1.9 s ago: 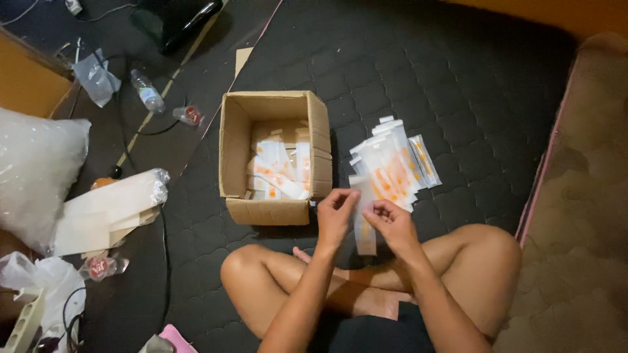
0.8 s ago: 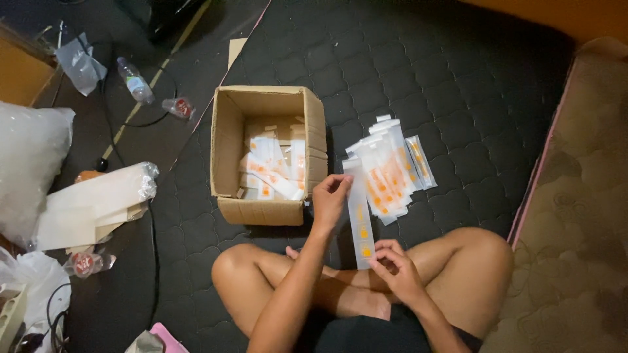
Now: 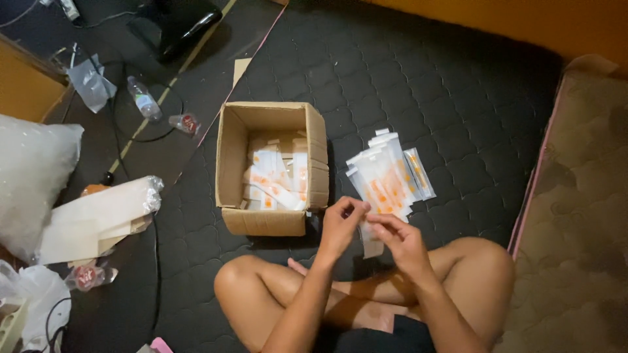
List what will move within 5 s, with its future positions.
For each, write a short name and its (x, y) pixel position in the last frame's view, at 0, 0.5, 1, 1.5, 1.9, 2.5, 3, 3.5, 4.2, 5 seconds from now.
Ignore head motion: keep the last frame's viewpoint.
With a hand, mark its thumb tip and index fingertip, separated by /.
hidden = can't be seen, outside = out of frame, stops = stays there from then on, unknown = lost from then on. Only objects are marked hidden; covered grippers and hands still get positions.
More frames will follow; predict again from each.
translucent plastic sleeve with orange print: (370, 231) (367, 240) (371, 244) (374, 243) (390, 230) (377, 241) (372, 230) (372, 230) (367, 238) (363, 239)
left hand: (370, 202)/(368, 209) (367, 184)/(364, 195) (371, 187)/(371, 196) (377, 188)/(377, 195) (343, 205)/(345, 209) (328, 239)/(328, 241) (322, 230)/(323, 229) (325, 232)/(325, 230) (368, 219)/(359, 217) (359, 198)/(364, 194)
right hand: (372, 228)/(367, 218) (374, 274)/(364, 263) (376, 277)/(367, 266) (376, 278)/(370, 265) (425, 244)/(435, 236) (368, 239)/(370, 240) (398, 226)/(400, 229) (398, 225)/(404, 228) (368, 229)/(367, 221) (368, 275)/(365, 278)

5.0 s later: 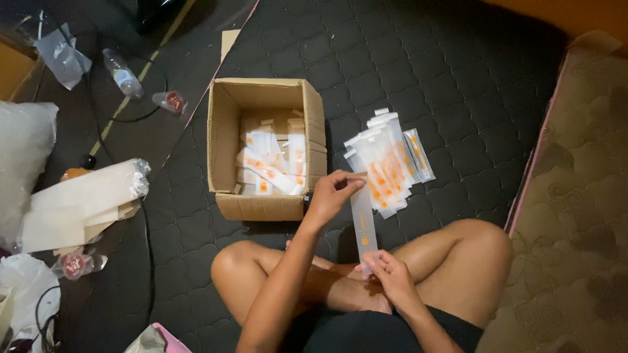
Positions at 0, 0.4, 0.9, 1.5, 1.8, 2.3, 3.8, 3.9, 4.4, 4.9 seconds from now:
translucent plastic sleeve with orange print: (364, 224) (363, 222) (358, 217) (377, 217) (359, 223) (359, 218) (376, 233) (374, 234) (366, 230) (366, 219)
left hand: (361, 182)/(366, 177) (361, 181)/(365, 177) (353, 180)/(355, 178) (345, 229)/(343, 230) (331, 231)/(329, 230) (322, 223)/(322, 225) (356, 228)/(357, 213) (364, 219)/(366, 215) (347, 184)/(349, 188) (350, 174)/(352, 178)
right hand: (368, 259)/(364, 262) (366, 256)/(363, 261) (367, 254)/(364, 258) (349, 232)/(352, 230) (356, 225)/(359, 229) (404, 214)/(406, 214) (378, 216)/(377, 209) (374, 219)/(374, 210) (374, 247)/(373, 237) (379, 257)/(377, 248)

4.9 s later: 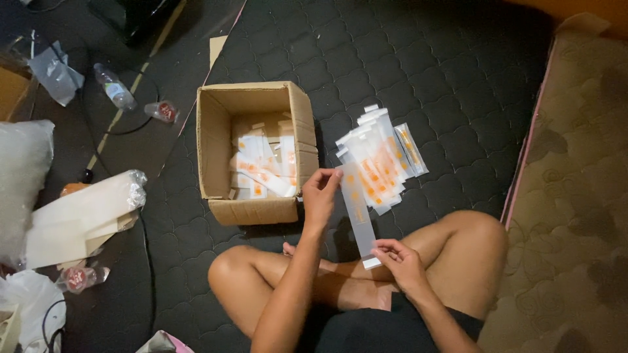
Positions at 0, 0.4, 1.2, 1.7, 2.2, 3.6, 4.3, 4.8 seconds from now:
translucent plastic sleeve with orange print: (358, 216) (358, 216) (370, 224) (360, 222) (355, 210) (362, 175) (362, 169) (362, 169)
left hand: (339, 172)/(341, 176) (341, 172)/(343, 175) (347, 222)/(359, 205) (346, 182)/(347, 183) (339, 172)/(341, 178) (349, 150)/(343, 151) (223, 169)/(250, 177) (232, 167)/(248, 166)
right hand: (374, 253)/(373, 244) (373, 253)/(370, 239) (385, 207)/(366, 208) (369, 227)/(361, 223) (377, 258)/(366, 256) (380, 204)/(382, 198) (252, 166)/(250, 160) (275, 170)/(278, 161)

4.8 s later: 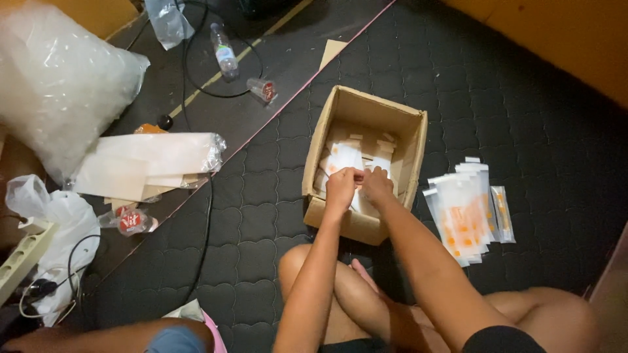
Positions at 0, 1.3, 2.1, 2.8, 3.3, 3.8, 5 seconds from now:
translucent plastic sleeve with orange print: (357, 183) (473, 258) (454, 252) (475, 272) (460, 271) (461, 272) (473, 270)
left hand: (355, 170)/(367, 174) (439, 250)/(437, 250) (420, 244)/(420, 243) (479, 243)/(479, 241) (467, 217)/(467, 216) (471, 220)/(468, 218) (456, 273)/(452, 270)
right hand: (363, 183)/(367, 175) (503, 261)/(503, 263) (501, 262)/(501, 261) (474, 258)/(480, 244) (459, 299)/(457, 288) (461, 304)/(459, 294) (448, 268)/(448, 267)

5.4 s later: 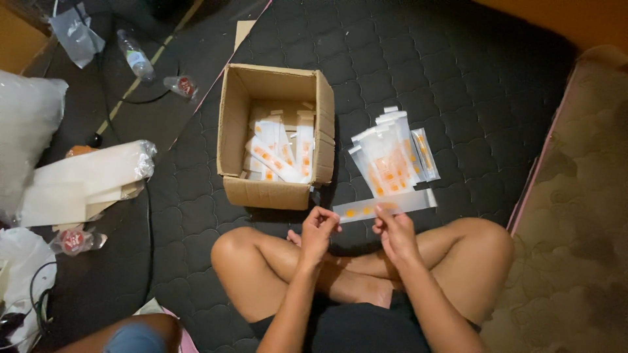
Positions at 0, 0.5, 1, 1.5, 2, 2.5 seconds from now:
translucent plastic sleeve with orange print: (384, 206) (378, 202) (376, 202) (392, 218) (367, 215) (366, 205)
left hand: (336, 217)/(334, 217) (326, 211)/(326, 212) (326, 212)/(325, 212) (357, 246)/(364, 233) (364, 188)/(361, 190) (361, 167)/(361, 171)
right hand: (376, 207)/(379, 207) (407, 200)/(411, 200) (406, 199)/(409, 199) (396, 192)/(397, 190) (368, 211)/(368, 208) (376, 248)/(372, 243)

